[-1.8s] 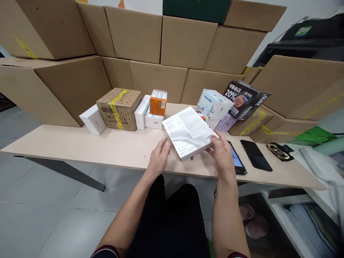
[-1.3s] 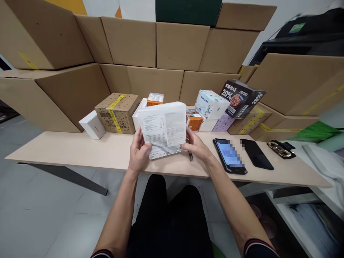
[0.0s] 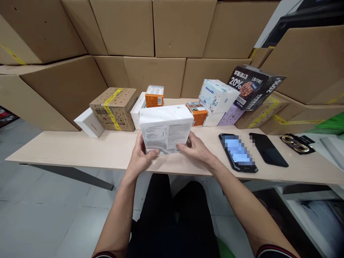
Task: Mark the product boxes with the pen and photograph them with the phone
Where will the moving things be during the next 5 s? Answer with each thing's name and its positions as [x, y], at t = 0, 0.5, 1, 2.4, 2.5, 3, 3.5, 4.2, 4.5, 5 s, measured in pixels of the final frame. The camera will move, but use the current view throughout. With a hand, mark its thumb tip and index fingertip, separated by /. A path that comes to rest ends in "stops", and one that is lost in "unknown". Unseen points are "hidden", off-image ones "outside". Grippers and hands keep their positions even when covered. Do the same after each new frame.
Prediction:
white Super Meal box: [166, 129] [165, 136] [167, 141] [168, 128] [168, 129] [168, 130] [166, 130] [163, 129] stops
pen: hidden hidden hidden [193, 150] [193, 143] [196, 139] [229, 134] [193, 132] [197, 131] [194, 129]
left hand: [161, 149]/[150, 128] [148, 147]/[143, 135] [141, 136]/[144, 129] [160, 146]/[145, 120] [158, 136]/[146, 117] [163, 148]/[155, 133] [158, 138]/[152, 126] [160, 141]/[148, 123] stops
right hand: [177, 145]/[176, 129] [184, 140]/[180, 135] [184, 135]/[186, 144] [188, 135]/[188, 133] [187, 140]/[188, 134] [200, 130]/[193, 128] [220, 124]/[217, 125] [177, 118]/[176, 117] [183, 116]/[182, 117] [181, 114]/[180, 116]

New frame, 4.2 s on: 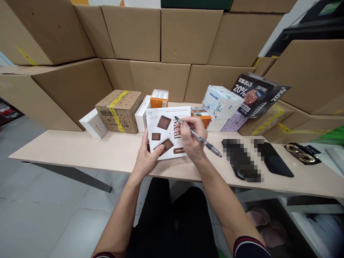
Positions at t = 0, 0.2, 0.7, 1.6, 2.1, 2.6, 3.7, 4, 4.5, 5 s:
white Super Meal box: [168, 133] [169, 133] [168, 133] [167, 132] [163, 126] [165, 127] stops
pen: [198, 137] [203, 136] [199, 134] [219, 144] [200, 147] [196, 148] stops
rugged black phone: [241, 160] [241, 160] [241, 160] [241, 160] [241, 160] [241, 160] [207, 145] [197, 146] stops
left hand: [164, 144]/[152, 126] [164, 145]/[152, 126] [163, 145]/[152, 127] [163, 145]/[148, 126] [161, 140]/[143, 122] [164, 143]/[142, 123] [184, 149]/[186, 143] [182, 149]/[189, 141] [187, 150]/[196, 143] [188, 149]/[194, 142]
right hand: [183, 123]/[181, 122] [188, 121]/[187, 122] [187, 119]/[185, 121] [207, 127]/[205, 123] [204, 144]/[197, 135] [215, 147]/[220, 136] [198, 161]/[221, 142] [187, 163]/[211, 143] [185, 161]/[210, 142] [184, 160]/[209, 141]

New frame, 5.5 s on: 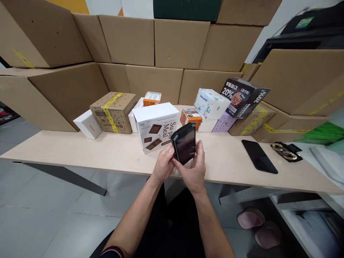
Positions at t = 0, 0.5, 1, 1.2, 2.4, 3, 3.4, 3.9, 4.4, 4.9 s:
white Super Meal box: [156, 128] [156, 128] [156, 128] [156, 128] [180, 135] [231, 123] [228, 126] [227, 128] [225, 128] [232, 128]
rugged black phone: [184, 143] [184, 144] [185, 145] [202, 147] hidden [221, 161] stops
left hand: [175, 147]/[183, 141] [174, 147]/[181, 143] [170, 147]/[178, 141] [172, 148]/[180, 142] [168, 156]/[163, 138] [166, 149]/[159, 132] [167, 150]/[160, 134] [166, 150]/[160, 134] [166, 149]/[161, 135] [162, 113]/[152, 95]
right hand: [174, 158]/[198, 140] [174, 158]/[199, 140] [178, 157]/[203, 140] [194, 158]/[217, 142] [189, 155]/[200, 129] [239, 131]/[247, 112] [237, 131]/[239, 114] [235, 133]/[237, 116] [224, 132]/[225, 115] [170, 160]/[166, 163]

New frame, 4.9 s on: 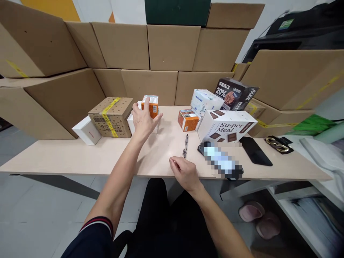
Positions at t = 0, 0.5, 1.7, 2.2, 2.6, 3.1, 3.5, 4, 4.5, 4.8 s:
pen: [185, 146] [185, 146] [185, 146] [185, 146] [185, 146] [185, 146] [184, 141] [189, 141] [198, 150] [200, 150]
small orange and teal box: [151, 106] [171, 130] [162, 139] [165, 139] [167, 139] [170, 142] [170, 142] [171, 142] [178, 145] [180, 143]
left hand: [160, 115]/[150, 99] [157, 137]/[153, 122] [151, 144]/[149, 135] [156, 148]/[150, 136] [155, 146]/[156, 141] [154, 151]/[155, 141] [167, 158]/[162, 145] [152, 146]/[149, 137] [165, 153]/[159, 140] [167, 158]/[164, 148]
right hand: [171, 161]/[168, 164] [181, 156]/[179, 154] [173, 157]/[178, 140] [174, 159]/[180, 139] [173, 161]/[170, 144] [179, 152]/[179, 145] [182, 149]/[180, 149] [185, 148]/[184, 142] [195, 148]/[195, 144] [189, 146]/[193, 141]

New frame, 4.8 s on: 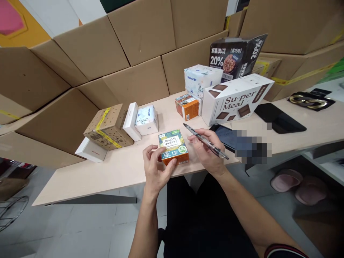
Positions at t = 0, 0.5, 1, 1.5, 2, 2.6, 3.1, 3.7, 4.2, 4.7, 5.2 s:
pen: [205, 141] [194, 119] [177, 120] [175, 120] [183, 120] [192, 144] stops
rugged black phone: [239, 143] [239, 143] [239, 143] [239, 143] [239, 143] [239, 143] [235, 142] [217, 138] [188, 153] [187, 155] [184, 150]
small orange and teal box: [173, 147] [173, 146] [173, 146] [173, 147] [173, 146] [171, 144] [171, 144] [171, 145] [161, 146] stops
left hand: [172, 158]/[165, 148] [171, 156]/[168, 152] [171, 157]/[169, 152] [172, 158]/[169, 152] [172, 158]/[169, 153] [169, 154]/[166, 150] [169, 155]/[167, 150] [168, 156]/[166, 150] [165, 161]/[171, 151] [171, 151]/[180, 144] [169, 147]/[177, 137]
right hand: [193, 139]/[195, 132] [174, 120]/[173, 120] [164, 128]/[168, 133] [164, 129]/[167, 133] [168, 123]/[171, 128] [192, 140]/[186, 137] [236, 153]/[246, 128] [216, 150]/[233, 128] [191, 166]/[204, 141] [189, 168]/[203, 143] [186, 163]/[201, 137]

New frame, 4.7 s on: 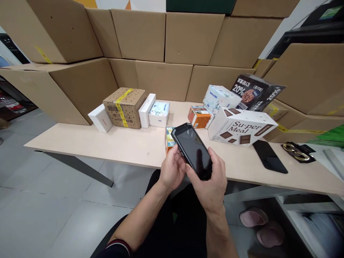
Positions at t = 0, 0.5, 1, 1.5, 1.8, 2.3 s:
rugged black phone: [192, 150] [191, 146] [189, 145] [192, 145] [208, 147] [210, 153]
small orange and teal box: [169, 138] [169, 138] [169, 138] [169, 138] [169, 138] [177, 141]
left hand: [177, 144]/[188, 141] [177, 140]/[188, 135] [175, 139]/[186, 135] [176, 140]/[188, 138] [173, 152]/[176, 144] [163, 141]/[167, 138]
right hand: [189, 163]/[209, 146] [187, 159]/[210, 141] [184, 157]/[207, 140] [187, 158]/[210, 140] [201, 157]/[226, 144] [207, 160]/[221, 150]

